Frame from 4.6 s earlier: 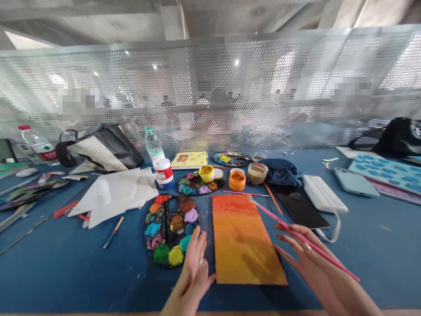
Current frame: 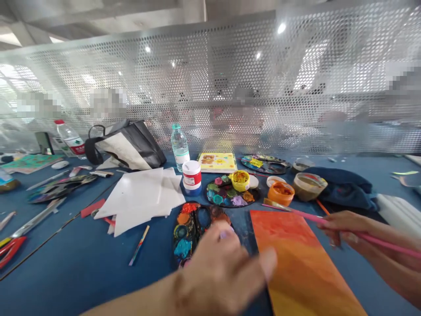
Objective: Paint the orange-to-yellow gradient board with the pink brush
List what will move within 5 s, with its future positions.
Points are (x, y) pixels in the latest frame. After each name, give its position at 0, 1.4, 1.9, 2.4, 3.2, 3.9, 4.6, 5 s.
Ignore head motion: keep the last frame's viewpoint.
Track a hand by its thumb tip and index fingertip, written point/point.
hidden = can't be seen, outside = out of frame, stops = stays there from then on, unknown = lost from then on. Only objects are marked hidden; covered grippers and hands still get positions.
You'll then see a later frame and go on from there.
pink paintbrush: hidden (307, 181) (335, 200) outside (417, 255) (352, 283) (309, 246) (292, 218)
red paint jar: (192, 177) (258, 177) (274, 187) (260, 174) (245, 202) (209, 214) (214, 226) (214, 226)
white lid of the red jar: (191, 167) (264, 172) (278, 180) (351, 176) (363, 252) (366, 254) stops
left hand: (247, 257)/(267, 250) (261, 190)/(258, 145) (273, 206)/(272, 141) (278, 201)/(256, 151) (266, 228)/(243, 194) (221, 222)/(207, 197) (219, 230)/(214, 210) (221, 231)/(214, 209)

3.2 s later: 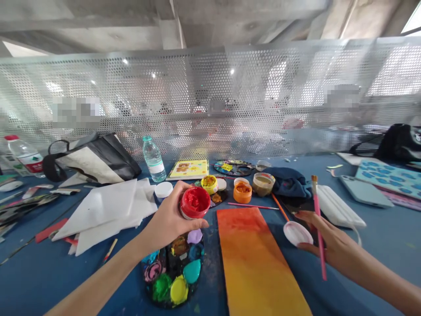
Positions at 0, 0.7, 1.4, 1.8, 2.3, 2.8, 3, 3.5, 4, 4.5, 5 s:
pink paintbrush: (319, 228) (243, 248) (234, 231) (224, 211) (214, 208) (217, 208) (220, 207) (215, 212) (190, 239) (203, 249) (223, 237)
red paint jar: (195, 204) (170, 219) (173, 229) (172, 229) (169, 223) (155, 209) (156, 208) (156, 208) (154, 208) (153, 208) (151, 206)
left hand: (211, 223)/(197, 197) (182, 225)/(168, 204) (181, 233)/(172, 214) (182, 233)/(172, 214) (179, 227)/(166, 211) (171, 212)/(149, 198) (172, 212)/(149, 198) (171, 212)/(149, 198) (169, 211)/(145, 198) (168, 211)/(145, 198) (166, 209)/(143, 197)
right hand: (300, 235)/(297, 219) (213, 243)/(210, 249) (203, 229)/(206, 234) (201, 215)/(209, 220) (207, 205)/(213, 209) (209, 209)/(217, 213) (210, 212)/(219, 216) (201, 219)/(212, 222) (175, 242)/(184, 248) (187, 260)/(193, 260) (197, 245)/(202, 247)

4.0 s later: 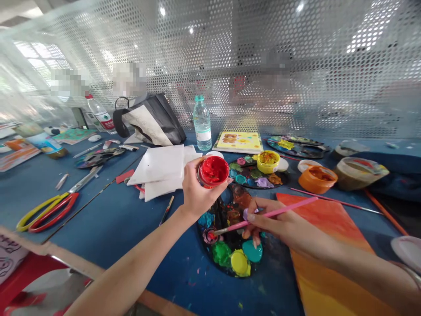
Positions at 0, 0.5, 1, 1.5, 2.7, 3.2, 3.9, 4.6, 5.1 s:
pink paintbrush: (263, 216) (277, 230) (329, 230) (321, 192) (262, 213) (278, 229) outside (397, 200) (276, 195)
red paint jar: (214, 172) (213, 172) (210, 169) (215, 174) (204, 165) (204, 165) (216, 170) (238, 188) (235, 191)
white lid of the red jar: (409, 251) (409, 251) (409, 251) (409, 251) (409, 251) (409, 251) (408, 250) (313, 187) (247, 186)
left hand: (230, 179)/(206, 160) (228, 178)/(205, 159) (225, 176)/(203, 158) (231, 181)/(211, 160) (219, 171)/(197, 158) (220, 172)/(198, 158) (234, 178)/(211, 156) (251, 199)/(235, 173) (250, 209)/(230, 168)
right hand: (245, 214)/(251, 222) (255, 235)/(260, 236) (279, 227)/(282, 229) (269, 183)/(277, 188) (239, 221)/(250, 219) (258, 236)/(260, 239) outside/(383, 240) (332, 214)/(368, 209) (253, 207)/(267, 201)

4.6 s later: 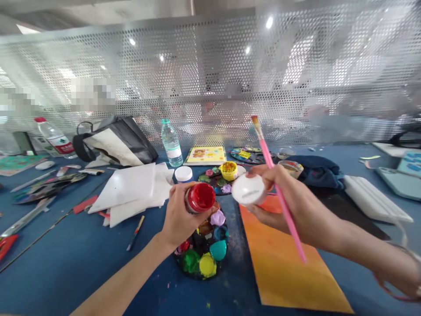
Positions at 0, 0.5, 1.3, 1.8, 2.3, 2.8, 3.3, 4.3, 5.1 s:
pink paintbrush: (278, 189) (222, 199) (222, 196) (220, 197) (212, 180) (205, 154) (201, 174) (206, 170) (201, 167)
red paint jar: (200, 198) (189, 203) (190, 206) (189, 205) (184, 190) (187, 170) (168, 188) (170, 192) (165, 190)
white lid of the red jar: (249, 189) (203, 196) (207, 202) (207, 201) (202, 186) (199, 161) (187, 176) (190, 179) (186, 178)
left hand: (211, 206)/(196, 186) (212, 215)/(192, 182) (214, 218)/(194, 184) (209, 213)/(192, 184) (205, 203)/(186, 175) (182, 187)/(171, 170) (197, 197)/(189, 186) (199, 204)/(196, 192) (196, 202)/(193, 190)
right hand: (254, 205)/(265, 197) (209, 212)/(215, 204) (209, 217)/(212, 202) (208, 217)/(209, 202) (197, 197)/(206, 183) (196, 173)/(199, 160) (187, 183)/(194, 174) (195, 191)/(198, 174) (191, 192)/(190, 174)

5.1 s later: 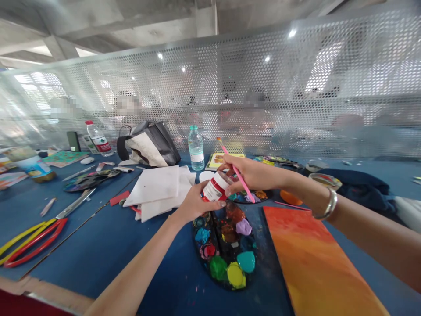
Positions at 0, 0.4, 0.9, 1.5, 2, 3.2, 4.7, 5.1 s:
pink paintbrush: (236, 170) (236, 172) (226, 167) (217, 161) hidden (215, 151) (284, 219) (285, 225)
red paint jar: (214, 189) (218, 190) (215, 184) (228, 182) stops
white lid of the red jar: (221, 180) (224, 182) (219, 174) (225, 174) (229, 173) stops
dark blue paint jar: (207, 184) (207, 184) (207, 184) (207, 184) hidden (205, 183) (217, 202) (221, 205)
white lid of the blue jar: (206, 176) (206, 176) (206, 176) (206, 176) hidden (206, 165) hidden hidden
left hand: (228, 205)/(222, 193) (230, 205)/(224, 194) (224, 195)/(209, 177) (188, 184)/(186, 170) (185, 187)/(182, 171) (216, 192)/(205, 177) (229, 209)/(213, 184) (229, 211)/(217, 187)
right hand: (225, 194)/(224, 176) (226, 191)/(226, 177) (220, 185)/(221, 171) (211, 177)/(210, 169) unknown

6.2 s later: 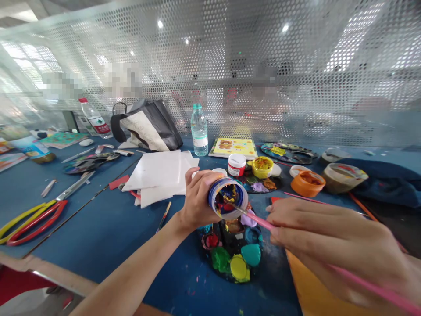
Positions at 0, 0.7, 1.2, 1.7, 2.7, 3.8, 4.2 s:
pink paintbrush: (312, 255) (319, 257) (323, 246) (331, 207) (298, 181) (329, 178) (344, 196)
dark blue paint jar: (228, 197) (229, 199) (230, 200) (231, 204) (231, 202) (227, 193) (223, 187)
left hand: (234, 203)/(227, 179) (237, 203)/(228, 182) (237, 203)/(228, 182) (236, 203)/(230, 185) (232, 201)/(229, 183) (242, 201)/(228, 180) (235, 195)/(223, 174)
right hand: (289, 241)/(277, 258) (288, 232)/(280, 256) (281, 225)/(275, 244) (266, 214)/(273, 223) (276, 182)/(286, 192) (284, 177)/(293, 191) (303, 186)/(308, 199)

